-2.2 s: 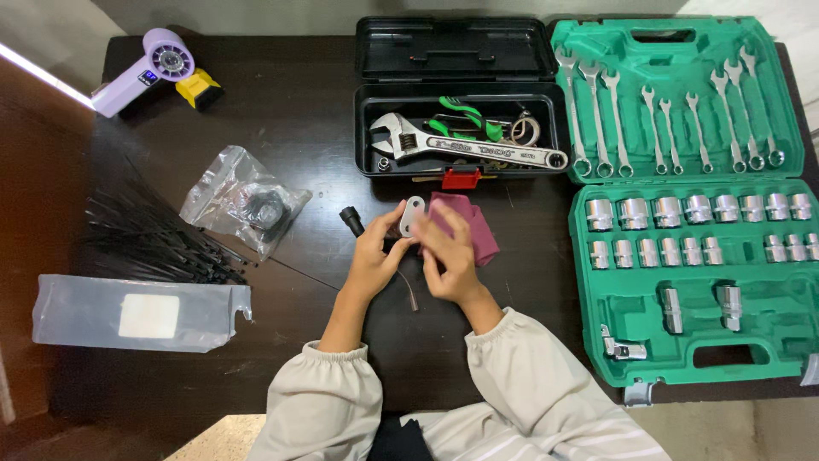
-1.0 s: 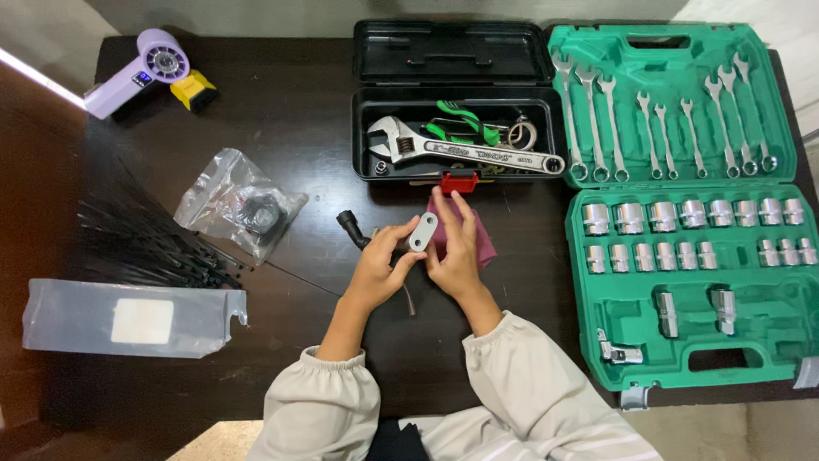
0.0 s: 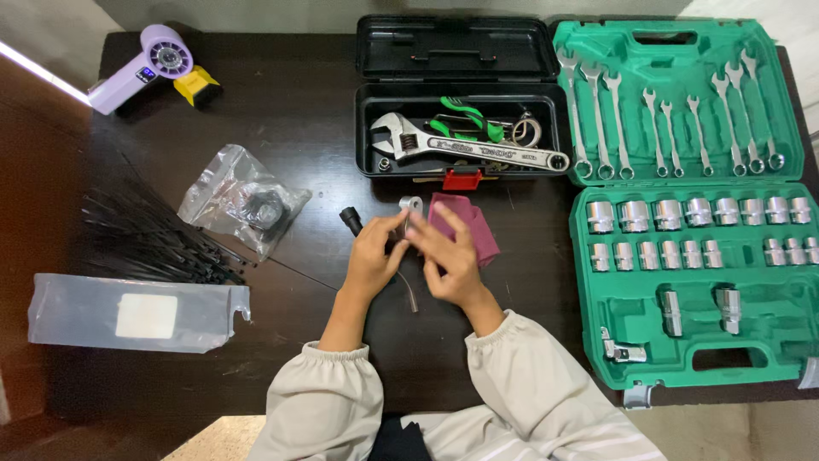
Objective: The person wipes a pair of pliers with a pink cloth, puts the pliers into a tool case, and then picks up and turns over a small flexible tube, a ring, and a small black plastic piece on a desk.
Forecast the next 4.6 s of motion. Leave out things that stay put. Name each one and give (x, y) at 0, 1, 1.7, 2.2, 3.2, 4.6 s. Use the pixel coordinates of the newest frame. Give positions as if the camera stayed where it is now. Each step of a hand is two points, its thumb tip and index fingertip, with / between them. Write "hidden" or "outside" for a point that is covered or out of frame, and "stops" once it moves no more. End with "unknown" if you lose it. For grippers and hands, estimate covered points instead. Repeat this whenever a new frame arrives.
silver metal clamp bracket: (411, 213) (420, 221) (421, 232) (426, 230) (425, 231) (411, 222)
left hand: (410, 239)/(403, 210) (411, 236)/(402, 217) (406, 228)/(400, 231) (419, 240)/(408, 226) (428, 243)/(420, 214) (411, 237)/(401, 207)
right hand: (431, 250)/(410, 228) (427, 234)/(430, 210) (434, 230)/(432, 215) (443, 226)/(440, 213) (444, 226)/(439, 213) (409, 258)/(415, 218)

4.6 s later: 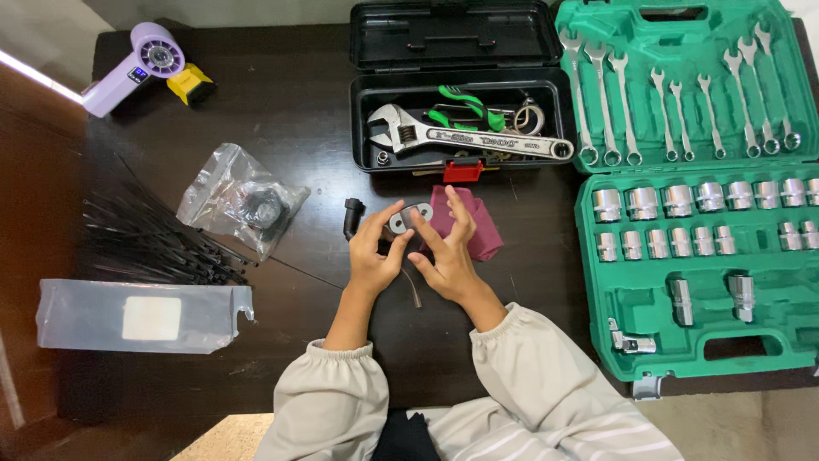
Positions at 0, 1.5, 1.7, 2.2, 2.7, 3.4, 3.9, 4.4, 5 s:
right hand: (409, 254)/(413, 213) (416, 246)/(428, 204) (414, 245)/(423, 205) (410, 250)/(420, 206) (410, 247)/(423, 202) (417, 243)/(442, 191) (420, 244)/(431, 201) (420, 244)/(431, 199) (419, 253)/(418, 211)

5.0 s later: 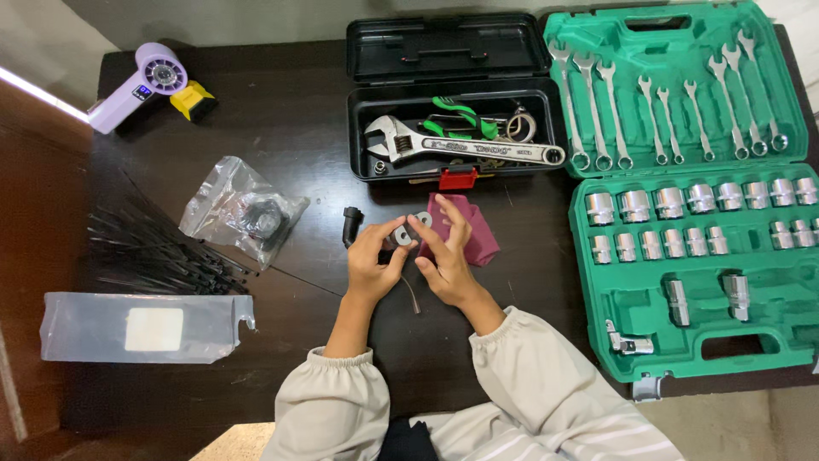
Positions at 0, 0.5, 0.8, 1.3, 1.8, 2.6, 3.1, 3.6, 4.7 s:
silver metal clamp bracket: (411, 229) (411, 230) (410, 231) (410, 230) (413, 233) (410, 227) (417, 233) (416, 233) (411, 247)
left hand: (412, 242)/(402, 219) (410, 244)/(403, 219) (410, 244)/(402, 219) (411, 243)/(400, 219) (412, 245)/(404, 222) (410, 241)/(398, 218) (413, 247)/(404, 224) (413, 245)/(403, 224) (400, 230)/(403, 259)
right hand: (416, 259)/(414, 218) (419, 254)/(422, 210) (419, 253)/(423, 210) (421, 250)/(431, 207) (418, 247)/(420, 211) (429, 244)/(436, 205) (435, 237)/(447, 192) (430, 241)/(450, 192) (420, 264)/(433, 219)

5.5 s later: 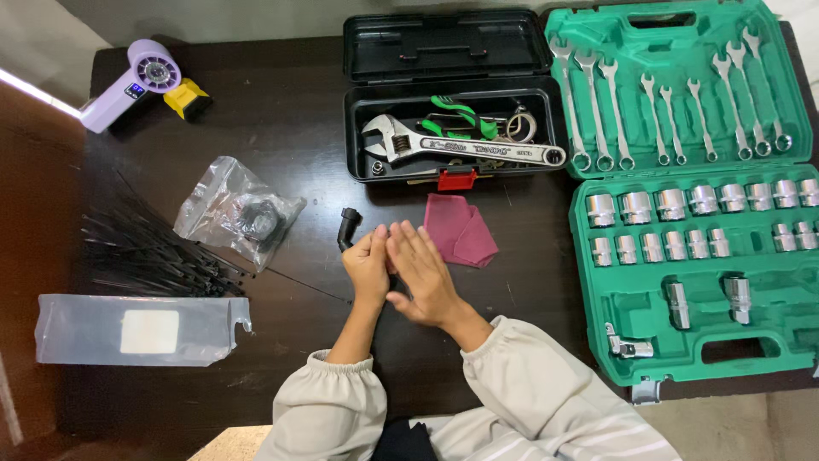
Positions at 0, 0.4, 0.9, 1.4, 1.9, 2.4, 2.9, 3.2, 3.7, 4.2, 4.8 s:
silver metal clamp bracket: (408, 245) (405, 245) (467, 167) (518, 122) stops
small black plastic clamp: hidden hidden hidden hidden (398, 257) (392, 268) (436, 232) (453, 223) (447, 222) (434, 218) (461, 236)
left hand: (379, 227)/(392, 248) (388, 228)/(400, 251) (462, 184)/(460, 158) (502, 128)/(510, 115) (412, 160)/(424, 135) (373, 291)/(367, 267) (419, 231)/(417, 213) (406, 213)/(425, 202) (432, 227)/(440, 215) (417, 217)/(423, 201) (438, 228)/(445, 216)
right hand: (390, 288)/(397, 233) (412, 261)/(417, 233) (476, 182)/(486, 157) (526, 134)/(530, 115) (517, 142)/(522, 115) (394, 299)/(395, 245) (418, 246)/(450, 214) (431, 232)/(476, 208) (425, 235)/(468, 207) (465, 261)/(472, 234) (471, 243)/(463, 233)

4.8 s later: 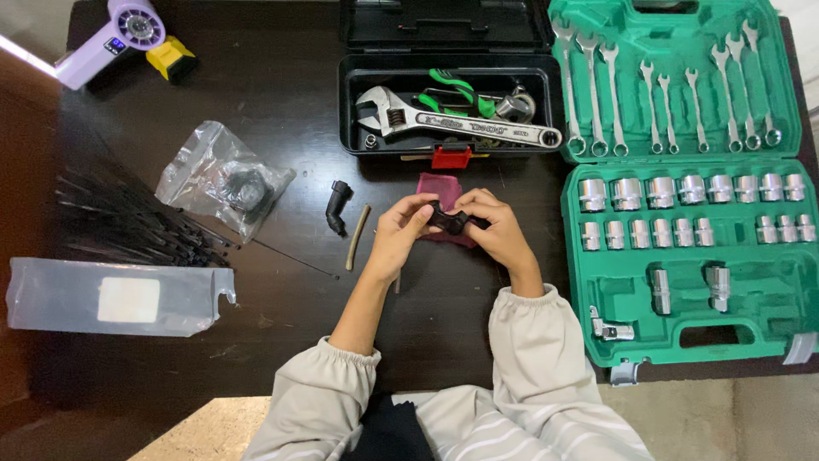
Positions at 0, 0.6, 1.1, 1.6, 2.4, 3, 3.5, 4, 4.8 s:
small black plastic clamp: (450, 219) (450, 224) (446, 221) (444, 219) (449, 207) (451, 194) (448, 197) stops
pink cloth: (443, 209) (444, 212) (440, 213) (441, 214) (443, 213) (434, 204) (435, 203) (435, 205) (426, 203)
left hand: (429, 210)/(436, 199) (433, 211)/(439, 203) (425, 206)/(432, 199) (429, 207)/(430, 197) (440, 216)/(434, 209) (442, 223)/(439, 217) (439, 215)/(421, 187) (446, 228)/(437, 196) (447, 229)/(436, 188)
right hand: (461, 227)/(453, 217) (461, 228)/(457, 220) (458, 223)/(453, 216) (449, 231)/(453, 187) (447, 228)/(451, 196) (465, 204)/(468, 185) (462, 211)/(461, 192) (466, 203)/(464, 188) (473, 196)/(469, 192)

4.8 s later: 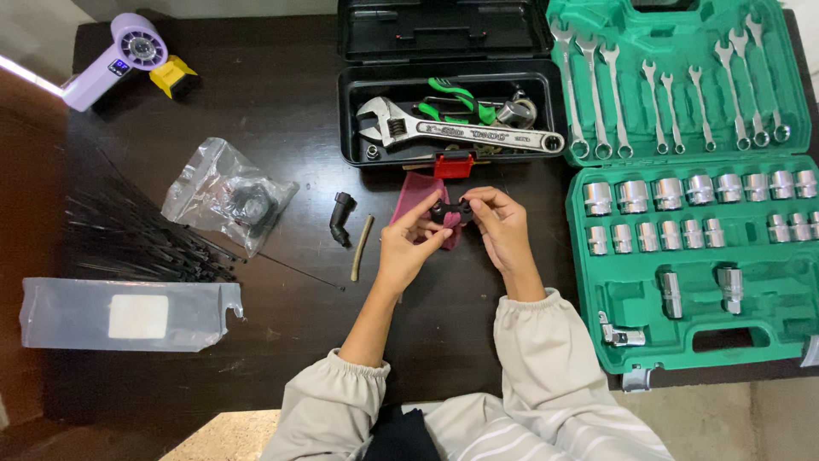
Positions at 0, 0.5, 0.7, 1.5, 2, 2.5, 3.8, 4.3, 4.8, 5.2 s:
left hand: (447, 235)/(436, 194) (440, 233)/(424, 185) (445, 236)/(428, 186) (444, 242)/(428, 185) (433, 226)/(429, 187) stops
right hand: (473, 202)/(469, 197) (460, 221)/(461, 195) (462, 220)/(463, 193) (460, 222)/(462, 194) (461, 222)/(462, 193) (458, 218)/(447, 210) (450, 220)/(451, 190) (453, 214)/(452, 192) (445, 223)/(448, 194) (447, 221)/(449, 194)

